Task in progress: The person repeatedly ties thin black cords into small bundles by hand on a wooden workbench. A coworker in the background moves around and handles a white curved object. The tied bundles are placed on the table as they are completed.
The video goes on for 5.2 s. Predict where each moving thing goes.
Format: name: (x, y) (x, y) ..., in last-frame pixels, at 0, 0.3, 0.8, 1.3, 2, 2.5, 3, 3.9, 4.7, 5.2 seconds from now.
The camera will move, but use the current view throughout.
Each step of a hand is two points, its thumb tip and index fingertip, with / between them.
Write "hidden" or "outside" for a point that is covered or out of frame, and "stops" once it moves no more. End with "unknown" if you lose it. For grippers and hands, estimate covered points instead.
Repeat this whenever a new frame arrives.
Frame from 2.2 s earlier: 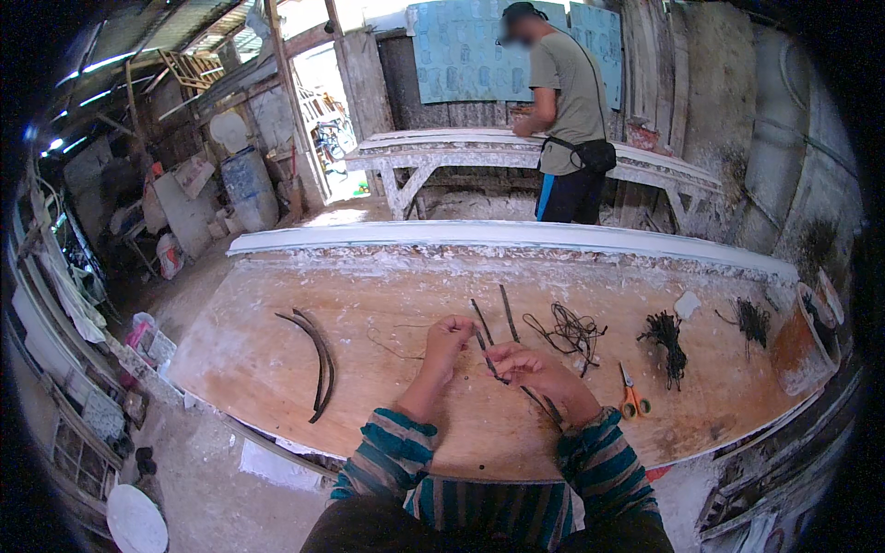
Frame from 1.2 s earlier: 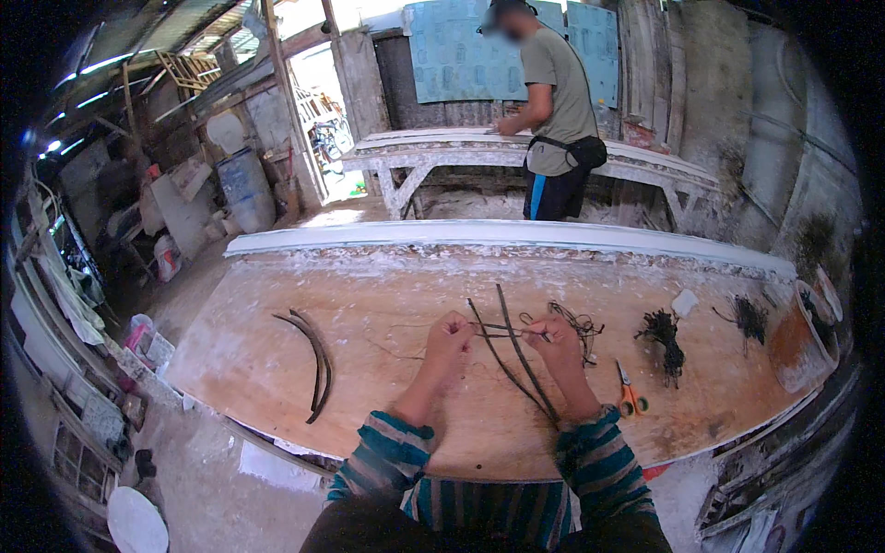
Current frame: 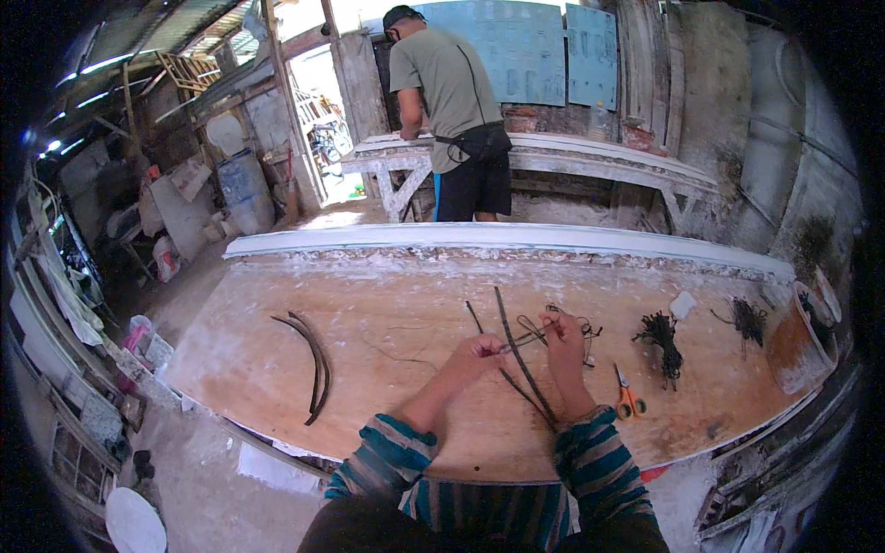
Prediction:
thin black cord: (524, 340) (480, 336) (475, 367) (506, 339) (508, 334) (481, 361) (500, 343) (500, 331) (481, 363) (504, 342)
left hand: (508, 358)/(503, 360) (465, 323)/(461, 326) (469, 331)/(472, 331) (496, 349)/(498, 349) (484, 339)/(478, 340) (468, 328)/(465, 331) (489, 347)/(488, 347) (478, 332)/(470, 333) (476, 335)/(472, 338) (490, 345)/(488, 344)
right hand: (542, 327)/(542, 317) (507, 352)/(505, 349) (486, 393)/(477, 383) (511, 352)/(513, 346) (532, 332)/(532, 325) (490, 378)/(483, 375) (507, 354)/(512, 350) (528, 337)/(527, 332) (486, 384)/(485, 377) (516, 345)/(522, 341)

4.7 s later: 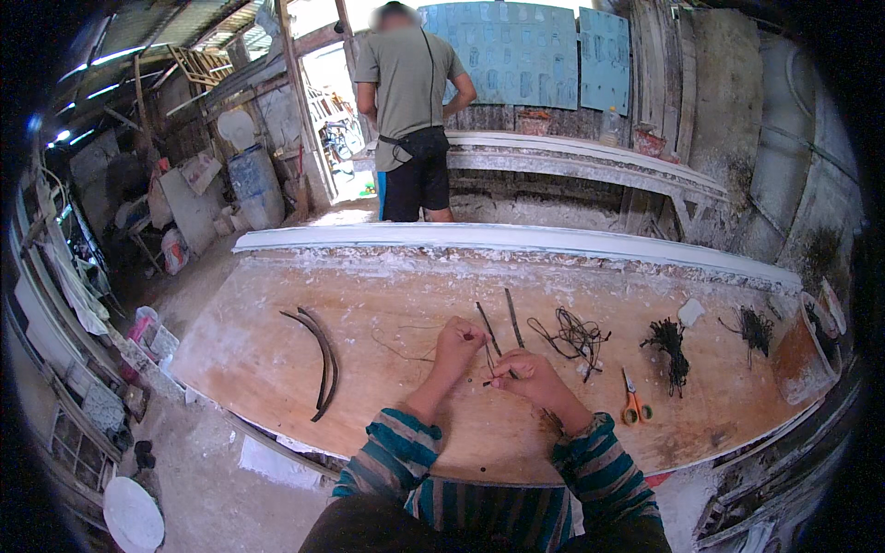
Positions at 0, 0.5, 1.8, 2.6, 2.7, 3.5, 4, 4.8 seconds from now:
thin black cord: (491, 365) (513, 344) (483, 362) (539, 356) (539, 355) (485, 352) (514, 338) (538, 336)
left hand: (486, 337)/(482, 339) (500, 347)/(498, 346) (477, 328)/(473, 328) (530, 395)/(530, 392) (529, 395)/(530, 392) (473, 325)/(465, 326) (500, 350)/(498, 348) (511, 353)/(512, 353)
right hand: (495, 385)/(495, 378) (526, 348)/(531, 344) (492, 380)/(488, 375) (542, 339)/(540, 330) (542, 338)/(540, 329) (499, 372)/(493, 369) (524, 344)/(529, 344) (545, 329)/(544, 328)

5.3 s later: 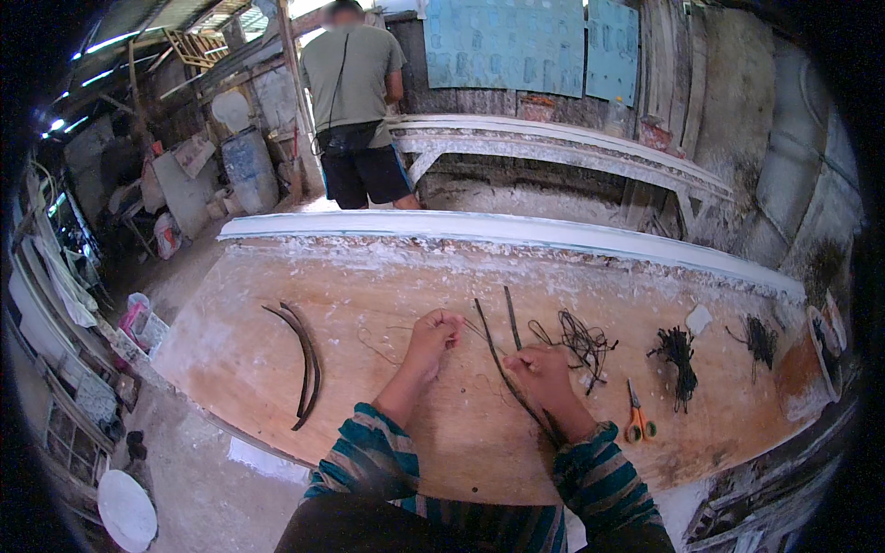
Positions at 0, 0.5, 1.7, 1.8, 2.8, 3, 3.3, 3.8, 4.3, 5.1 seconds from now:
flat black strip: (513, 321) (513, 321) (508, 349) (510, 353) (513, 365) (513, 354) (515, 345) (519, 336) (531, 317) (538, 295)
left hand: (459, 319)/(460, 322) (465, 315)/(462, 318) (481, 340)/(486, 332) (482, 342)/(488, 335) (498, 356)/(509, 343) (498, 358)/(498, 348) (499, 353)/(494, 343) (491, 343)/(493, 328) (484, 333)/(487, 327) (493, 343)/(494, 342)
right hand: (506, 364)/(513, 364) (514, 361)/(519, 363) (529, 382)/(538, 379) (534, 386)/(539, 377) (535, 371)/(533, 362) (537, 356)/(537, 351) (553, 342)/(556, 340) (598, 323)/(589, 331) (607, 318)/(598, 294) (592, 323)/(592, 302)

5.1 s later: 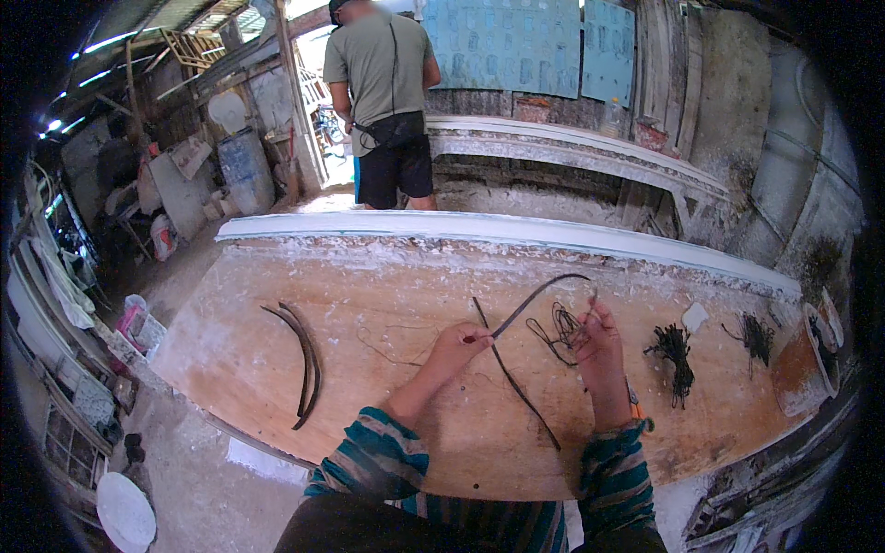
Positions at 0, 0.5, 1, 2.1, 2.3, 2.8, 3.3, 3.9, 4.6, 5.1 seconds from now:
flat black strip: (535, 293) (530, 318) (526, 318) (498, 312) (489, 314) (484, 311) (490, 315) (515, 311) (513, 310) (523, 342)
left hand: (491, 342)/(491, 341) (511, 363)/(514, 357) (514, 363)/(519, 357) (504, 352)/(507, 349) (506, 353)/(507, 351) (505, 348)/(503, 348) (504, 351)/(501, 348) (507, 355)/(502, 353) (506, 352)/(504, 349) (502, 358)/(497, 347)
right hand: (589, 320)/(588, 300) (529, 350)/(528, 348) (524, 355)/(524, 354) (518, 365)/(518, 358) (520, 359)/(523, 356) (521, 356)/(520, 348) (517, 358)/(518, 361) (522, 352)/(521, 355) (522, 356)/(522, 354) (516, 367)/(513, 361)

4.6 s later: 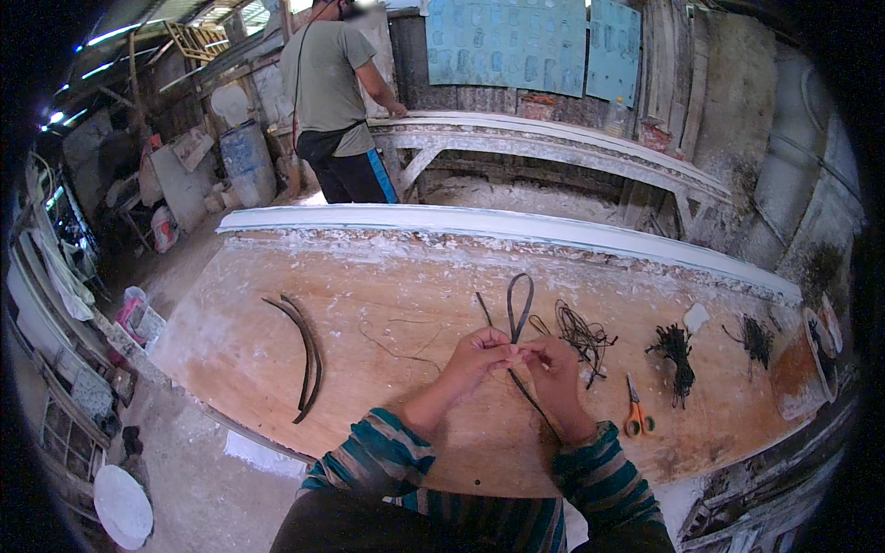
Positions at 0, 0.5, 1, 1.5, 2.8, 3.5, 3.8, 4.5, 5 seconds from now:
flat black strip: (519, 306) (528, 338) (528, 344) (526, 352) (512, 354) (518, 355) (512, 361) (510, 351) (514, 352)

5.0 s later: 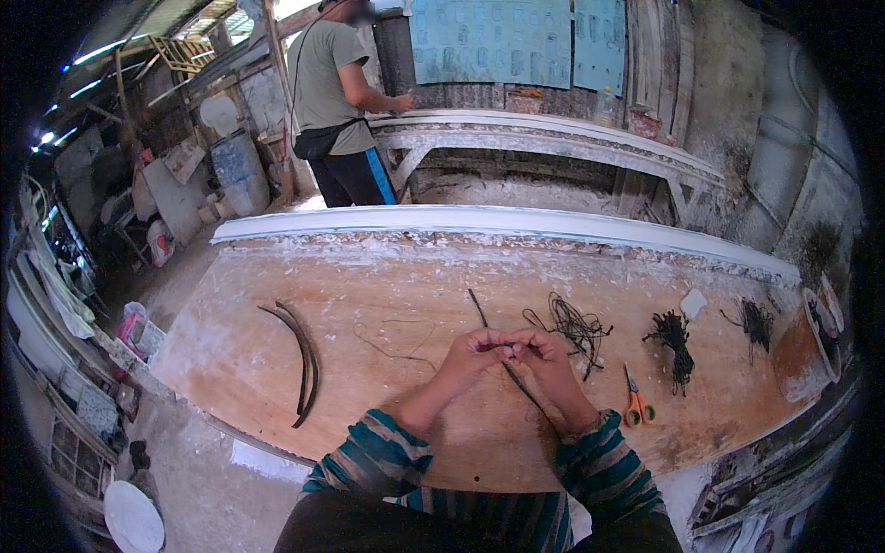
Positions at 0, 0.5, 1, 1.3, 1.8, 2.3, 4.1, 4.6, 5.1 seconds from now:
flat black strip: (507, 347) (504, 358) (509, 350) (513, 369) (538, 350) (529, 340) (522, 359) (498, 334) (484, 353)
left hand: (509, 349)/(513, 344) (494, 340)/(495, 337) (505, 346)/(508, 336) (502, 361)/(502, 357) (451, 314)/(452, 314) (511, 379)/(508, 364) (508, 384)/(500, 381) (467, 327)/(468, 329) (465, 326)/(468, 323)
right hand: (515, 346)/(510, 343) (512, 349)/(504, 347) (518, 347)/(522, 341) (511, 355)/(511, 351) (542, 346)/(546, 348) (527, 340)/(526, 326) (532, 347)/(535, 336) (525, 344)/(526, 337) (502, 380)/(495, 377)

